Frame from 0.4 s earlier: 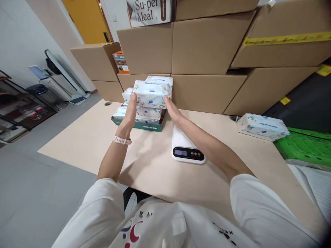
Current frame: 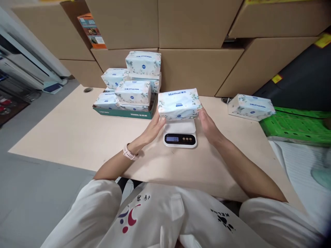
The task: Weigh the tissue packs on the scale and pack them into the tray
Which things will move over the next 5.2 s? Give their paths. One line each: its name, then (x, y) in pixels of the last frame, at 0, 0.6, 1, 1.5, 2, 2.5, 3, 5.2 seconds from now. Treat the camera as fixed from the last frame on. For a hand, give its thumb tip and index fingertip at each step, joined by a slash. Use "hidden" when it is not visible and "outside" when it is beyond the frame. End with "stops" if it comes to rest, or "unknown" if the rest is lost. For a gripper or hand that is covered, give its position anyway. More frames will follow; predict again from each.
floral tissue pack: (179, 105) (181, 115) (181, 115) (181, 115) (181, 115) (181, 115) (181, 115) (189, 110)
left hand: (166, 117)/(168, 101) (153, 116)/(155, 115) (155, 119)/(156, 117) stops
right hand: (199, 108)/(189, 98) (211, 118)/(202, 115) (208, 120)/(198, 119) (208, 119)/(197, 121) (208, 120)/(197, 121) (208, 119)/(197, 121) (207, 120)/(197, 121) (202, 120)/(201, 109)

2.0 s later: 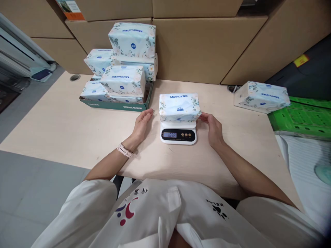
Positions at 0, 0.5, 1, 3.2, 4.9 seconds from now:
floral tissue pack: (179, 107) (179, 107) (179, 107) (189, 103) (226, 91)
floral tissue pack: (124, 80) (124, 80) (124, 80) (124, 80) (155, 91)
right hand: (210, 114)/(198, 114) (210, 114)/(197, 114) (209, 114)/(197, 115) (203, 114)/(203, 101) unknown

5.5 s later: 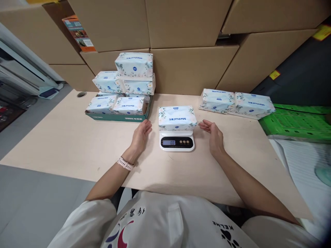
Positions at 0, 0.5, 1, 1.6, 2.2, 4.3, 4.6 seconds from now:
floral tissue pack: (177, 118) (177, 118) (177, 118) (177, 118) (177, 118) (273, 95) (268, 93)
left hand: (146, 123)/(148, 120) (144, 122)/(149, 121) (145, 123)/(149, 121) (145, 123)/(149, 122) (146, 124)/(149, 125) (262, 103)/(252, 94) (170, 88)/(169, 83)
right hand: (215, 121)/(202, 121) (216, 121)/(201, 124) (216, 121)/(201, 125) (215, 122)/(200, 125) (212, 122)/(201, 133) unknown

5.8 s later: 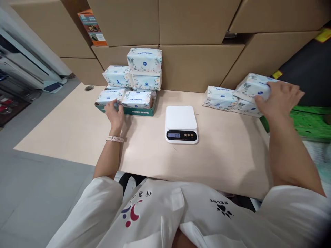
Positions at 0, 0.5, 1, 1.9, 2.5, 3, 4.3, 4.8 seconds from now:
floral tissue pack: (138, 100) (138, 100) (134, 93) (183, 109) stops
left hand: (119, 107)/(118, 101) (125, 106)/(124, 103) (126, 99)/(126, 97) (155, 116)/(157, 115) (152, 115)/(156, 115) stops
right hand: (254, 100)/(265, 83) (151, 100)/(150, 95) (142, 93)/(143, 87) (215, 113)/(208, 112) (212, 113)/(204, 113) (209, 113)/(201, 116) stops

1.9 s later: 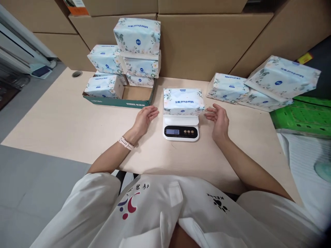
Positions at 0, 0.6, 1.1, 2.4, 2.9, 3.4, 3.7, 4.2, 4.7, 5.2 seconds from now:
right hand: (221, 108)/(212, 105) (217, 107)/(207, 106) (214, 107)/(204, 109) (213, 108)/(203, 110) (213, 108)/(203, 110) (212, 108)/(203, 110) (212, 108)/(203, 111) (211, 108)/(202, 111) (210, 109)/(202, 111) (206, 112)/(199, 107)

